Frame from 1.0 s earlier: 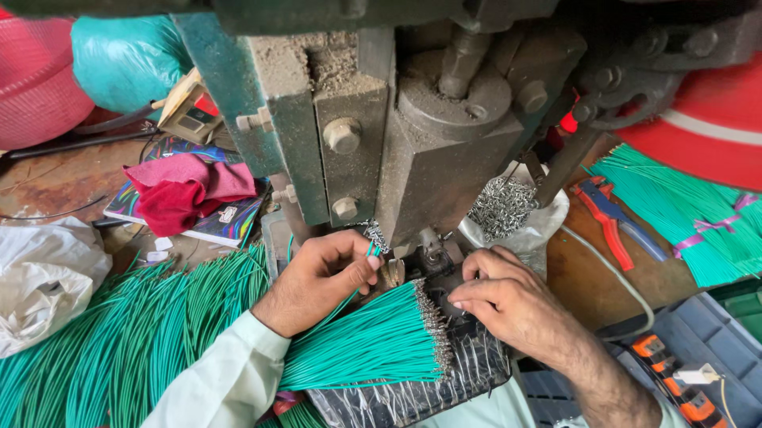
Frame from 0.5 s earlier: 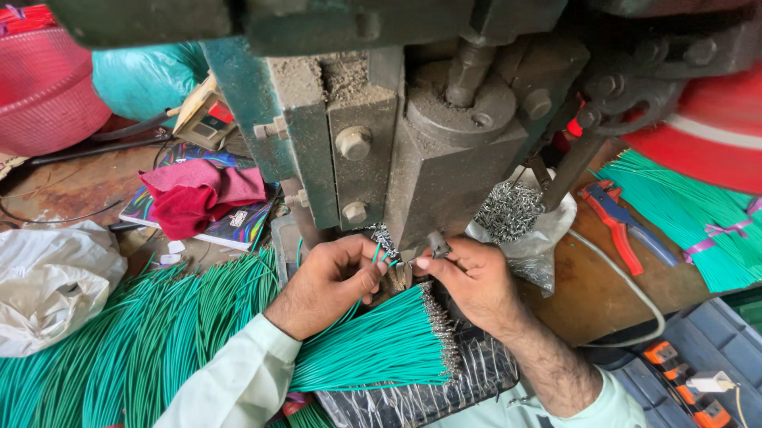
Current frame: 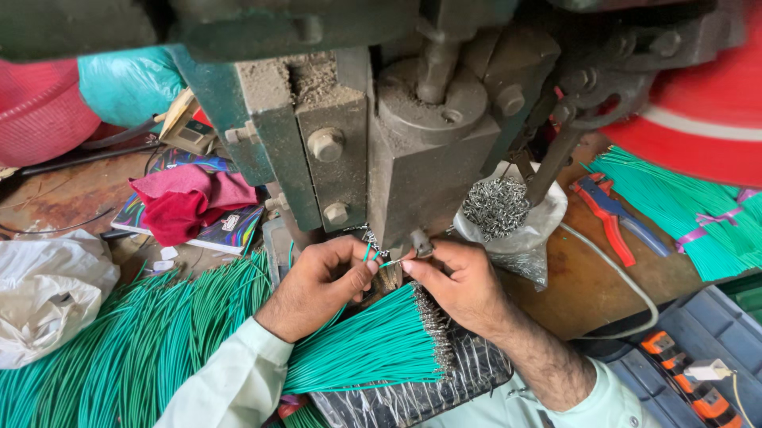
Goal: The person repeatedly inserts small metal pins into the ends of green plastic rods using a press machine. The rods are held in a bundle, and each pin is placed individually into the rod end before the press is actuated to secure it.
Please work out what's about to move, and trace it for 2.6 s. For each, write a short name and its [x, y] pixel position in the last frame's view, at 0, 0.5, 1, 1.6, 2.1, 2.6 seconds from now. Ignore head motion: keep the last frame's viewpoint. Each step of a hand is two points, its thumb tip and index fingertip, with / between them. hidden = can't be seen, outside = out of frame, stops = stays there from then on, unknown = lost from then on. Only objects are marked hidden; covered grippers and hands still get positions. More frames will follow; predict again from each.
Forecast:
small bunch of green plastic rods: [370, 253] [367, 253] [365, 252] [368, 255] [373, 254] [385, 264]
small metal pin: hidden hidden hidden hidden [458, 276] [397, 262]
right hand: [410, 269]/[408, 262] [451, 311]/[451, 304] [412, 262]/[413, 263] [419, 275]/[412, 268] [463, 284]/[465, 280] [409, 263]/[412, 264]

